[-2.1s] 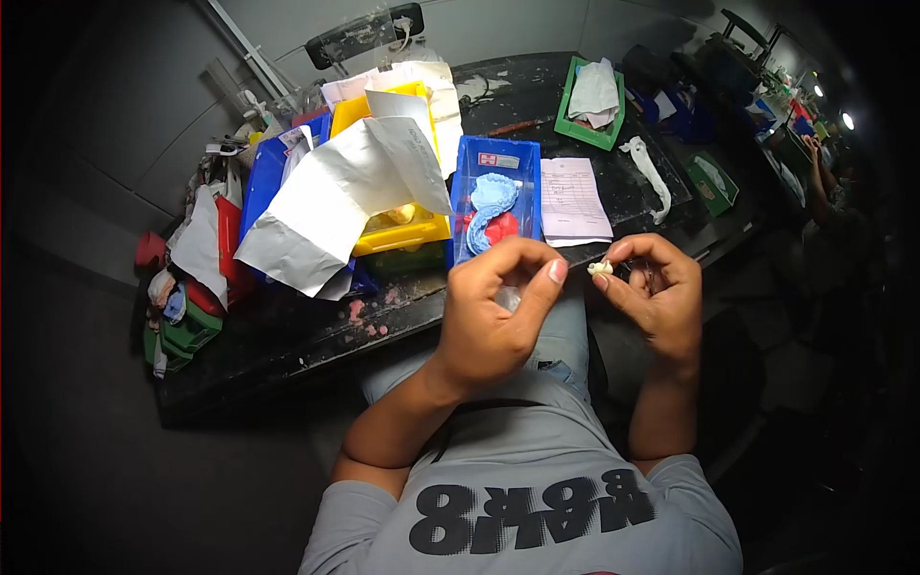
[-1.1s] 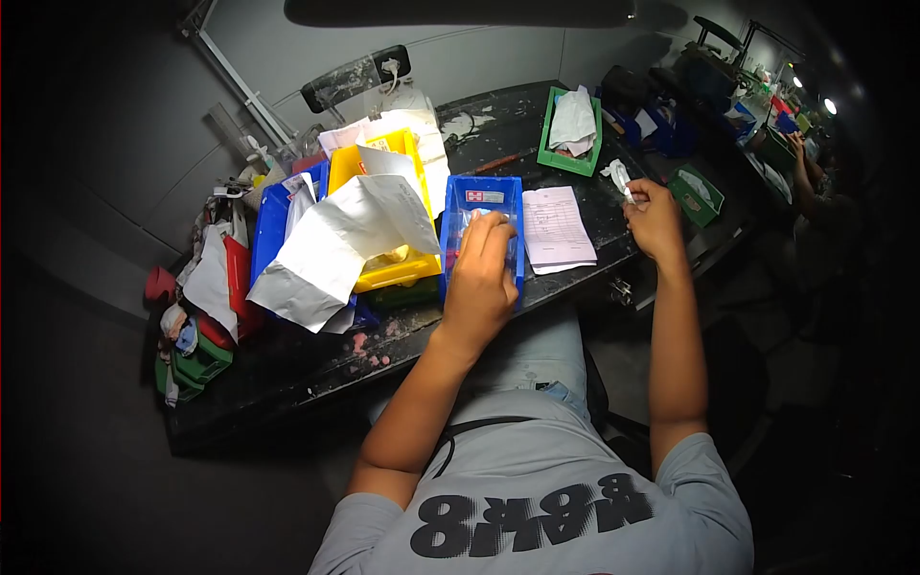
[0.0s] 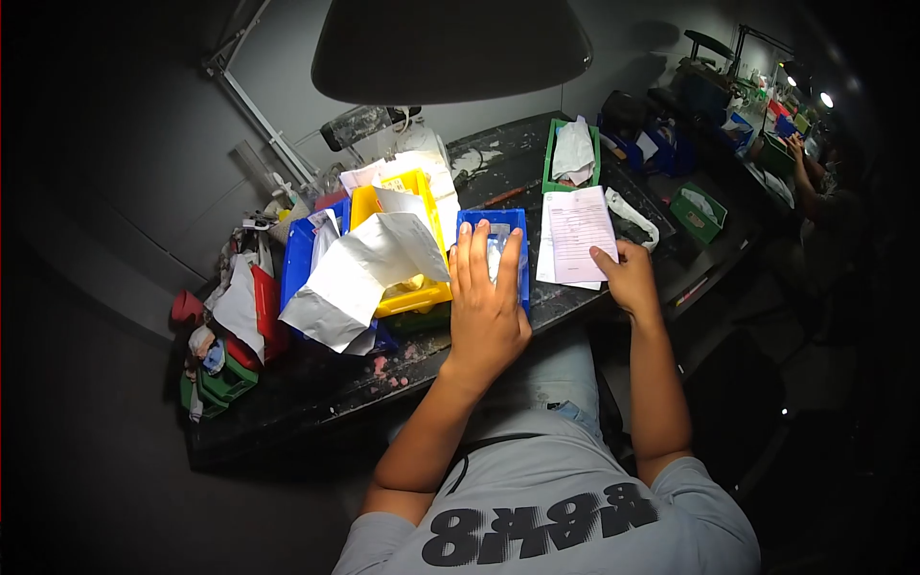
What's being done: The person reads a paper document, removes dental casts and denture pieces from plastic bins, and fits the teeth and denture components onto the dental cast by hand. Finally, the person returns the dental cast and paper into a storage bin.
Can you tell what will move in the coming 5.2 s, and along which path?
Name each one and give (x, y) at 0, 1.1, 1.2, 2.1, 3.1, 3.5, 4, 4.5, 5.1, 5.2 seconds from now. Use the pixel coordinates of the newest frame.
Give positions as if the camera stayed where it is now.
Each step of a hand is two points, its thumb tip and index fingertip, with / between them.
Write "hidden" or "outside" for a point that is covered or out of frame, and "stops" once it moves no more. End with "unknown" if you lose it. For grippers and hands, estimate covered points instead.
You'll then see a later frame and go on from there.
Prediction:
blue plastic bin: (492, 256) (492, 256) (492, 256) (492, 256) (494, 274) (528, 270) (533, 263) (662, 204) (655, 198) (654, 196)
pink and white paper forms: (578, 236) (591, 256) (586, 258) (609, 279) (486, 275) (533, 263) (537, 245) (684, 187) (671, 190) (671, 191)
left hand: (509, 292)/(517, 227) (567, 263)/(570, 252) (556, 248)/(558, 241) (596, 320)/(607, 307) (534, 341)/(518, 297) (568, 359)/(560, 318) (568, 419)/(592, 382) outside/(619, 568) (239, 426)/(223, 412) (235, 403)/(227, 396)
right hand: (590, 246)/(593, 247) (622, 286)/(600, 257) (608, 276)/(597, 256) (665, 257)/(613, 253) (495, 286)/(503, 271) (540, 272)/(558, 259) (559, 256)/(568, 247) (692, 200)/(698, 195) (675, 196)/(688, 190) (677, 183)/(694, 171)

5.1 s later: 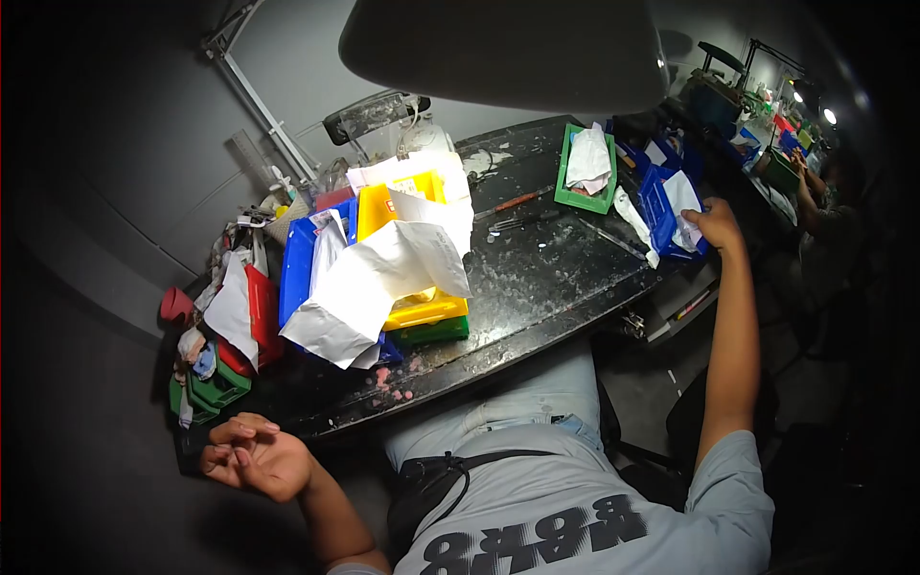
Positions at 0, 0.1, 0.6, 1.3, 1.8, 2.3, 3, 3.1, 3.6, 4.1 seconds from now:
crumpled white and pink paper: (588, 158) (588, 158) (592, 155) (598, 151) hidden hidden (592, 176) stops
left hand: (237, 448)/(219, 433) (230, 420)/(221, 411) (279, 385)/(268, 379) (291, 376)/(274, 366) (295, 371)/(277, 363) (295, 370)/(276, 363) (298, 367)/(281, 358) (297, 360)/(283, 358) (308, 354)/(301, 352) (320, 354)/(310, 345)
right hand: (687, 211)/(699, 204) (691, 198)/(707, 187) (614, 96)/(625, 84) (612, 159)/(614, 148) (620, 124)/(625, 120) (644, 93)/(648, 92) (603, 171)/(614, 169) (599, 171)/(613, 164) (604, 169)/(618, 164) (563, 168)/(585, 136)

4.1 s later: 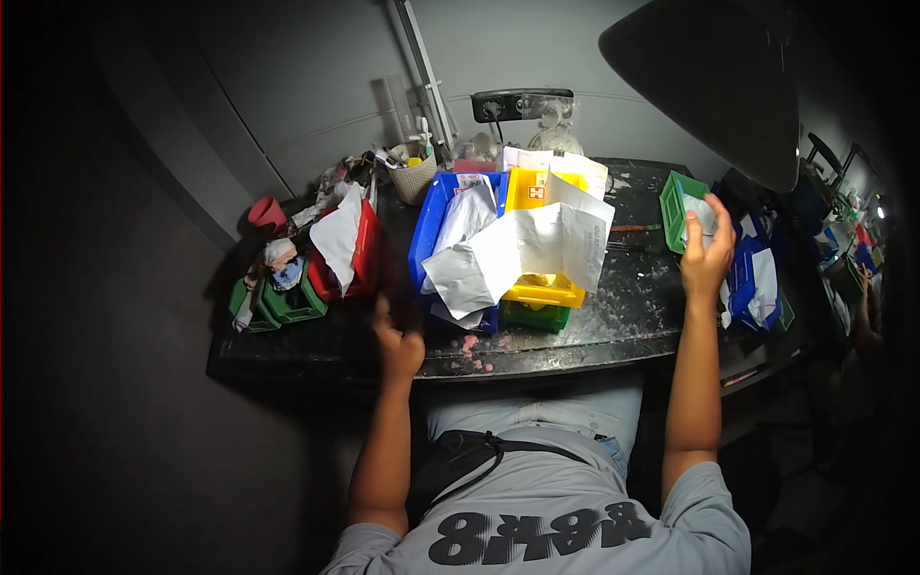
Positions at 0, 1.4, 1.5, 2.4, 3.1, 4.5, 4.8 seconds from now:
folded white paper document: (515, 254) (655, 385) (656, 376) (673, 374) (661, 356) (663, 374) (663, 373)
left hand: (417, 304)/(410, 292) (611, 379)/(652, 363) (615, 362)/(649, 345) (651, 348)/(664, 319) (630, 295)/(629, 304) (622, 355)/(634, 343) (622, 357)/(634, 343)
right hand: (686, 212)/(708, 191) (671, 324)/(634, 320) (688, 316)/(645, 317) (685, 351)/(685, 343) (676, 348)/(679, 348) (686, 331)/(682, 327) (683, 332)/(680, 327)

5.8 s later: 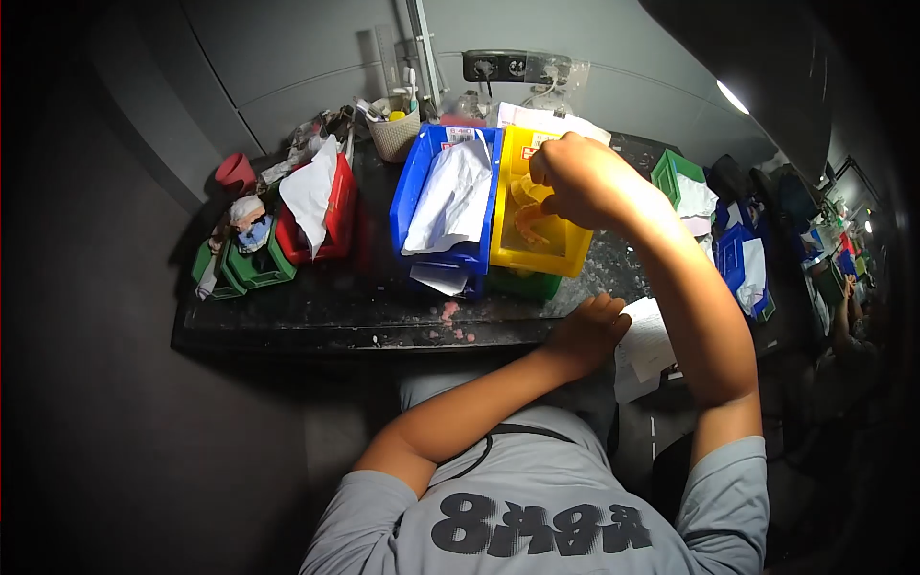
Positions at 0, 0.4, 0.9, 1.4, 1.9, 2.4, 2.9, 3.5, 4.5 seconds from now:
dental cast with pink denture: (533, 224) (524, 220) (551, 168) (622, 158) (636, 157) (636, 162) (643, 176) (642, 191) (650, 214)
right hand: (552, 204)/(553, 182) (544, 210)/(540, 187) (571, 159)/(578, 146) (656, 166)/(645, 152) (684, 170)/(658, 154) (692, 171)/(658, 147) (706, 175)/(667, 153) (694, 188)/(664, 169) (712, 188)/(681, 186)

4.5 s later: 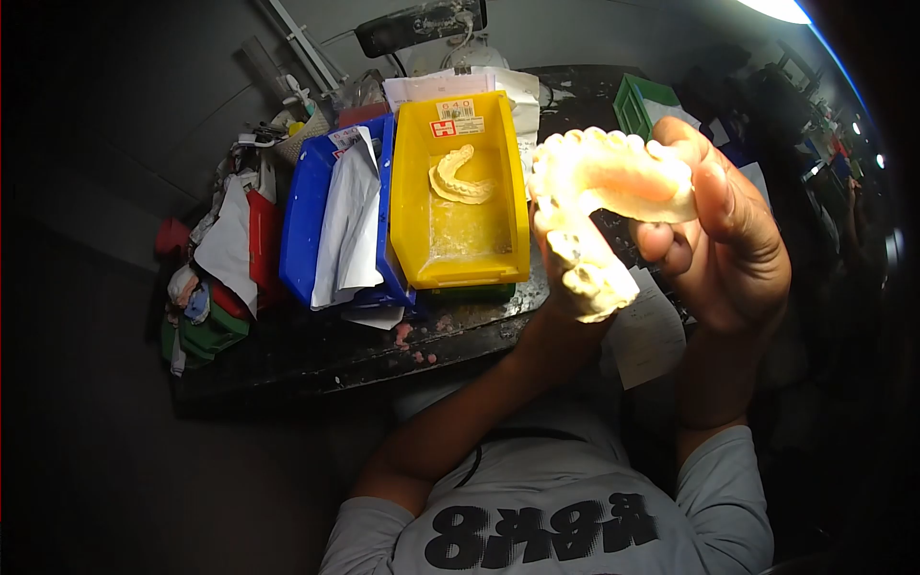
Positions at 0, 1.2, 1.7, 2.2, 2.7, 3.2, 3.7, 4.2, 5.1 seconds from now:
folded white paper document: (645, 332) (654, 333) (653, 334) (651, 334) (649, 334) (640, 333) (638, 337) (643, 342) (653, 262)
dental cast with pink denture: (598, 206) (611, 267) (601, 268) (597, 263) (595, 254) (565, 211) (610, 209) (671, 230) (650, 265)
left hand: (604, 320)/(613, 299) (635, 344)/(637, 256) (639, 322)/(618, 228) (606, 318)/(619, 273) (604, 317)/(613, 296) (599, 322)/(608, 302) (592, 324)/(605, 300) (591, 324)/(606, 299) (598, 262)/(552, 186)
right hand: (702, 148)/(647, 143) (704, 212)/(661, 175) (694, 226)/(659, 179) (687, 223)/(656, 176) (688, 215)/(655, 172) (655, 175)/(615, 157) (660, 179)/(619, 168) (688, 210)/(637, 186) (681, 283)/(692, 244)

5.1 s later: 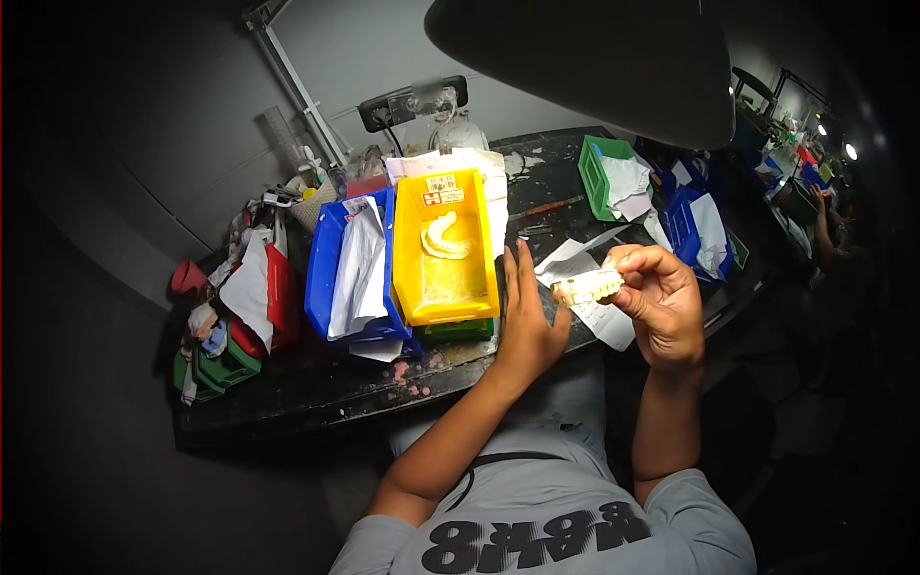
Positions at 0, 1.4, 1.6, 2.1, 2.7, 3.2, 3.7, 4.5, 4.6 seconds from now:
dental cast with pink denture: (588, 286) (560, 326) (562, 329) (563, 340) (572, 347) (566, 349) (559, 320) (551, 325) (552, 329)
left hand: (562, 300)/(518, 240) (509, 288)/(579, 277) (519, 286)/(582, 277) (562, 306)/(580, 325) (558, 299)/(583, 329) (525, 291)/(581, 328) (545, 292)/(583, 305) (491, 279)/(576, 311) (493, 280)/(585, 314)
right hand: (614, 296)/(620, 265) (570, 338)/(586, 307) (573, 336)/(586, 311) (570, 340)/(580, 320) (578, 335)/(582, 325) (579, 346)/(583, 334) (570, 325)/(582, 307) (560, 330)/(574, 303) (560, 337)/(572, 308)

